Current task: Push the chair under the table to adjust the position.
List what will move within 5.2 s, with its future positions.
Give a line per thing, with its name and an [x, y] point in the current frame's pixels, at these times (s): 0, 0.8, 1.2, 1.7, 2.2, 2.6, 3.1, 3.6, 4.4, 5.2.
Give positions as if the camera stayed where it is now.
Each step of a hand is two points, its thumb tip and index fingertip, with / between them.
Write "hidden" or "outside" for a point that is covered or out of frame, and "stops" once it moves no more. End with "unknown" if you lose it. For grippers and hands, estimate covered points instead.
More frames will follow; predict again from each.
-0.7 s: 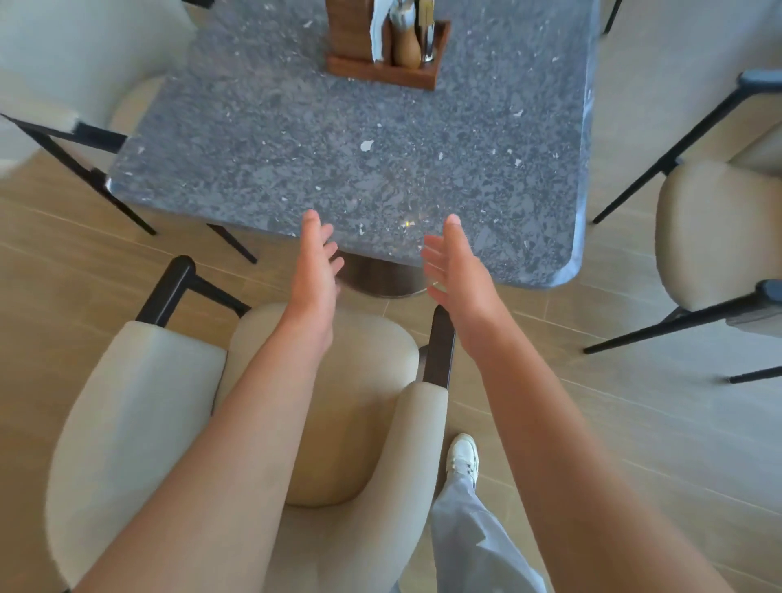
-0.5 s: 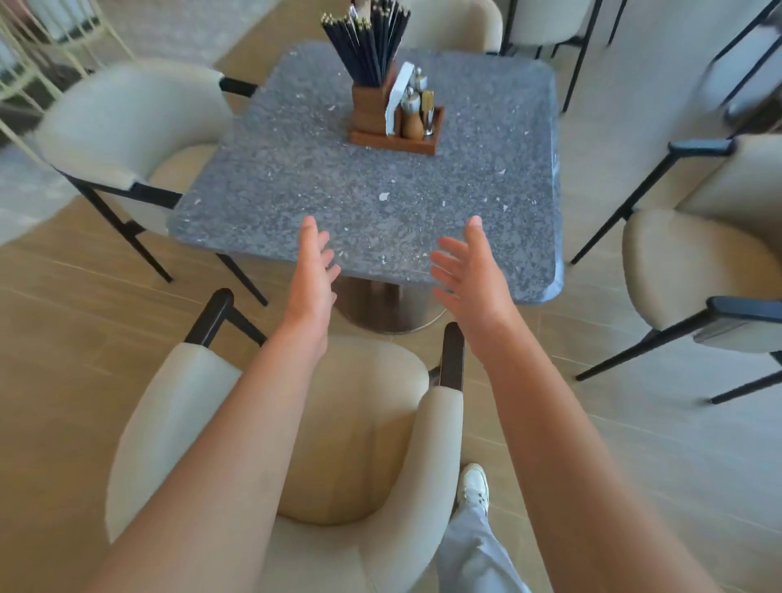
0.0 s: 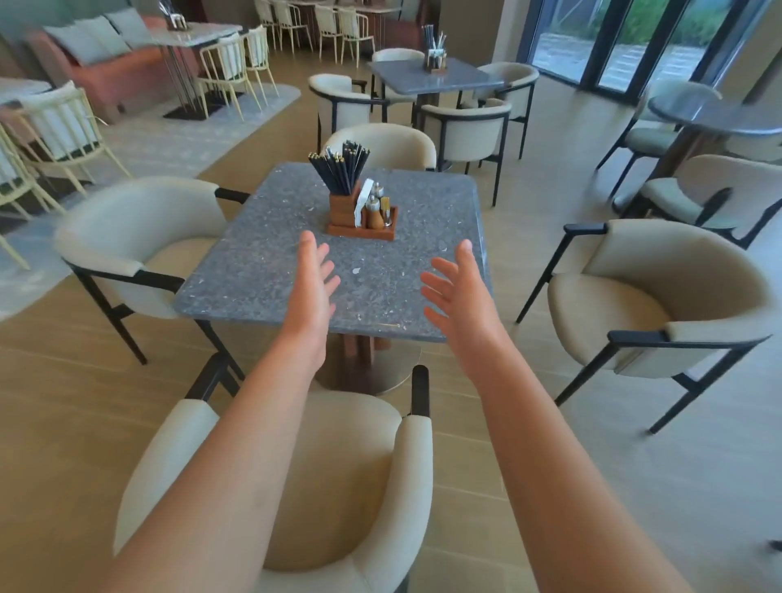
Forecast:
beige armchair with black frame: [641, 312] [641, 312] [641, 312] [641, 312] [641, 312] [650, 308] [647, 309] [611, 303] [599, 295] [599, 295]
left hand: [305, 234]/[326, 241] [735, 246]/[706, 257] [730, 223]/[713, 239] [692, 167]/[677, 185] [622, 276]/[619, 285] [620, 334]/[620, 339] [609, 334]/[610, 335] [537, 314]/[541, 317] [520, 306]/[505, 321] [769, 175]/[737, 189]
right hand: [462, 243]/[432, 260] outside outside [766, 169]/[732, 186] [629, 249]/[619, 263] [623, 332]/[619, 337] [609, 335]/[611, 337] [540, 314]/[540, 321] [530, 297]/[526, 305] outside

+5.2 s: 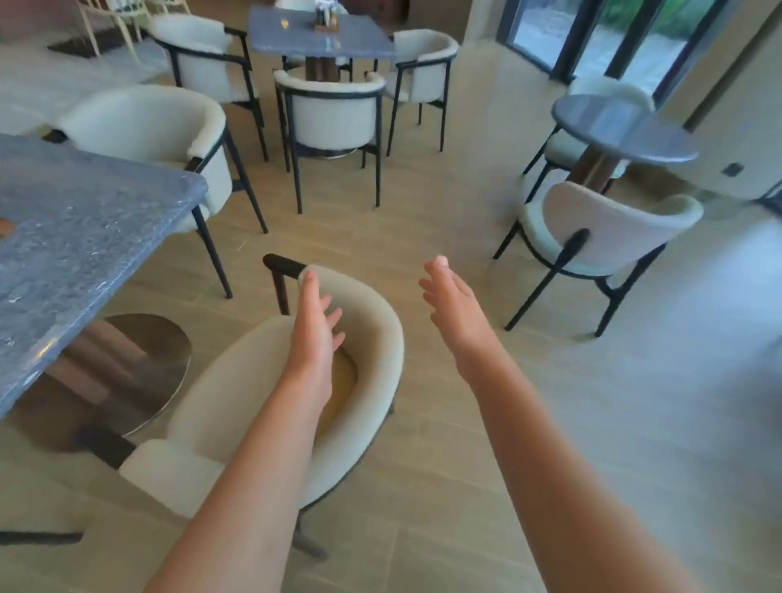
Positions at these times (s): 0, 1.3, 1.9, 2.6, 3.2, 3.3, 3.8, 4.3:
beige armchair with black frame: [269, 385] [269, 385] [269, 385] [269, 385] [282, 372] [280, 372] [259, 379] [249, 376]
left hand: [313, 273]/[321, 281] [491, 87]/[484, 105] [311, 138]/[311, 155] [251, 187]/[270, 202] [277, 252]/[281, 260] [280, 258]/[278, 261] [242, 264]/[238, 271] [219, 262]/[225, 264]
right hand: [440, 254]/[429, 261] [589, 98]/[556, 115] [365, 113]/[348, 138] [283, 167]/[280, 184] [284, 261]/[286, 265] [281, 261]/[285, 266] [245, 263]/[247, 270] [225, 261]/[227, 268]

